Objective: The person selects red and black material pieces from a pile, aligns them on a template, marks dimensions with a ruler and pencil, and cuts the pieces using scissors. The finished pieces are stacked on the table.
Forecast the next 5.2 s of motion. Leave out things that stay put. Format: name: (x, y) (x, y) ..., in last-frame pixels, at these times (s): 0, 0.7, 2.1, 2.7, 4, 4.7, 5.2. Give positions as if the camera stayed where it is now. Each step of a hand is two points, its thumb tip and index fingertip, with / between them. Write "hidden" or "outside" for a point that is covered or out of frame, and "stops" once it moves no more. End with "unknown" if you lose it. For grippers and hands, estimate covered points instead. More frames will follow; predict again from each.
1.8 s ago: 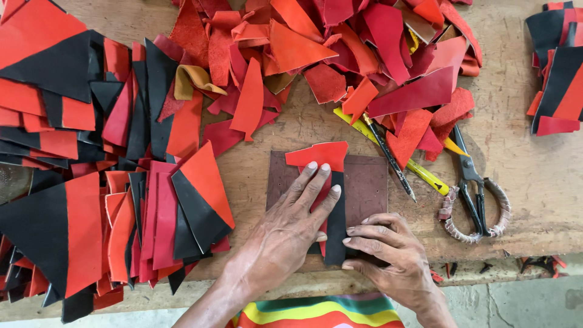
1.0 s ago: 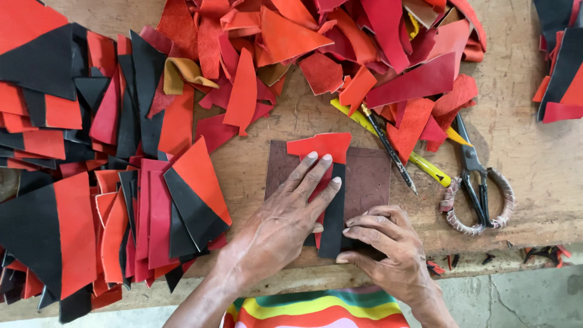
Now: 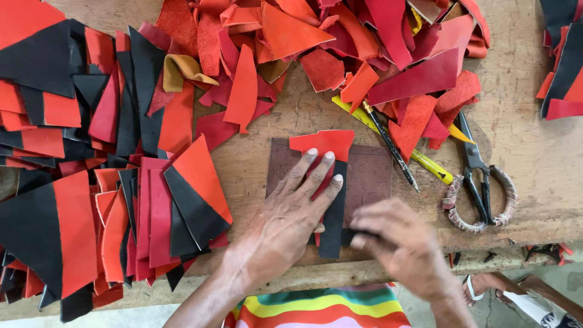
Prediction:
black pencil with yellow end: (392, 146) (392, 146) (392, 146) (392, 146) (392, 146) (392, 140) (386, 134)
left hand: (313, 223)/(336, 179) (314, 225)/(335, 176) (314, 219)/(334, 176) (317, 224)/(335, 175) (323, 230)/(343, 185) (324, 231)/(345, 186) (319, 228)/(343, 183)
right hand: (354, 243)/(354, 225) (335, 135)/(321, 121) (340, 128)/(324, 119) (344, 139)/(329, 121) (386, 142)/(378, 119) (421, 175)/(420, 159) (412, 169)/(409, 151)

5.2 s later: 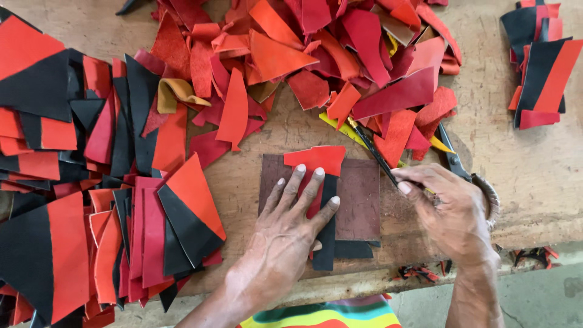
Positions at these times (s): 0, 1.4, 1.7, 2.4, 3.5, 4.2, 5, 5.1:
yellow ruler: (357, 138) (357, 138) (357, 138) (357, 138) (394, 159) (376, 164) stops
left hand: (315, 246)/(337, 202) (314, 243)/(331, 190) (314, 244)/(327, 183) stops
right hand: (401, 187)/(397, 170) (440, 183)/(443, 165) (419, 191)/(424, 168) (417, 183)/(424, 169) (426, 197)/(433, 190) (433, 209)/(443, 194) (415, 211)/(422, 203) (413, 208)/(420, 203)

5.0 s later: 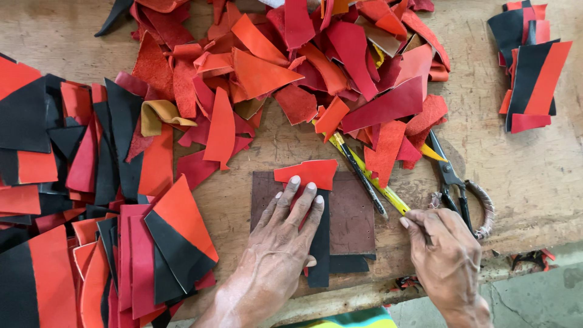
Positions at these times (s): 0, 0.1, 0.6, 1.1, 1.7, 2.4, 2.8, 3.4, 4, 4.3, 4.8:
yellow ruler: (368, 175) (367, 174) (392, 192) (409, 204) (419, 209) (339, 228) (321, 230) stops
right hand: (405, 219)/(412, 211) (403, 217)/(410, 211) (447, 242)/(459, 235) (496, 250)/(496, 231) (455, 260)/(462, 244) (346, 284)/(344, 274) (319, 297)/(336, 268) (319, 313)/(327, 282) (320, 311)/(325, 284) (320, 312)/(326, 288) (321, 314)/(326, 290)

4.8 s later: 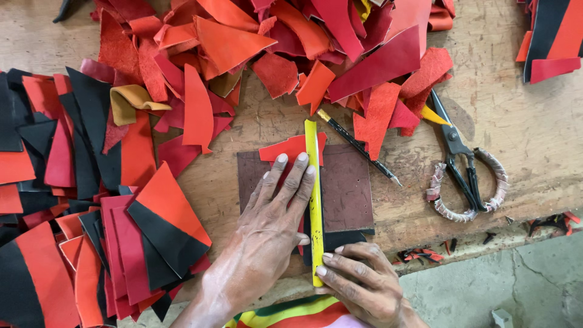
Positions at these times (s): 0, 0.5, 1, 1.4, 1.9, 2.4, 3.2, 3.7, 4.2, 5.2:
black pencil with yellow end: (360, 149) (360, 149) (360, 149) (360, 149) (355, 151) (407, 177) (377, 152) (377, 139) (379, 124) (305, 117)
left hand: (305, 239)/(310, 166) (308, 242)/(311, 169) (308, 242)/(311, 169) (313, 244)/(310, 173) (320, 239)/(312, 173) (320, 237)/(314, 170) (314, 243)/(311, 168) stops
right hand: (319, 289)/(322, 267) (322, 286)/(323, 264) (321, 284)/(325, 264) (322, 286)/(325, 265) (376, 190)/(390, 169) (413, 219)/(414, 208) (326, 162)/(332, 155) (325, 145)/(334, 141) (327, 133)/(332, 128) (306, 152)/(316, 115)

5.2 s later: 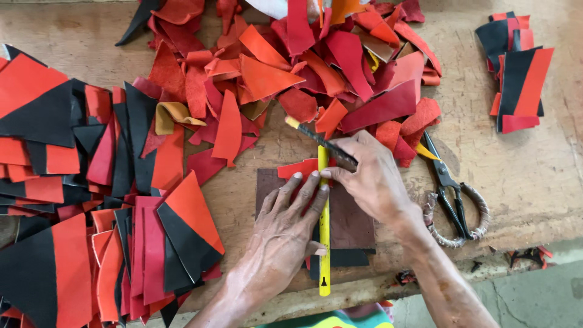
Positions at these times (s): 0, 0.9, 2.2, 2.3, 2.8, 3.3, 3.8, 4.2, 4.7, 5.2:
yellow ruler: (324, 220) (321, 224) (283, 215) stops
black pencil with yellow end: (326, 144) (316, 168) (247, 180) stops
small tapered red leather piece: (302, 169) (302, 169) (302, 169) (302, 169) (302, 169) (314, 166) (316, 169) (313, 169) stops
left hand: (322, 254)/(325, 186) (317, 257)/(323, 184) (289, 219)/(276, 180) (295, 224)/(290, 184) (316, 245)/(313, 191) (322, 254)/(320, 206) (317, 283)/(330, 212) (306, 273)/(334, 218) (305, 273)/(334, 219) (322, 275)/(327, 221)
right hand: (324, 174)/(333, 144) (329, 180)/(328, 165) (316, 203)/(304, 173) (315, 204)/(308, 162) (329, 198)/(335, 141) (327, 172)/(323, 148) (329, 167)/(329, 152) stops

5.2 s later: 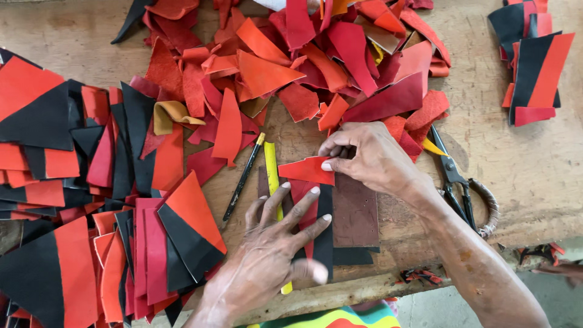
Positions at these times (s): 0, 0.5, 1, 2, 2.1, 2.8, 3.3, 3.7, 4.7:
left hand: (322, 276)/(325, 221) (320, 257)/(325, 207) (318, 257)/(324, 207) (317, 256)/(326, 207) (315, 257)/(321, 212) (292, 229)/(279, 205) (282, 236)/(264, 211) (278, 233)/(262, 217) (292, 238)/(282, 168)
right hand: (324, 167)/(324, 153) (325, 168)/(323, 153) (344, 143)/(329, 137) (328, 202)/(317, 184) (322, 209)/(308, 186) (328, 206)/(301, 176) (328, 207)/(297, 183) (326, 207)/(299, 183) (322, 206)/(297, 183)

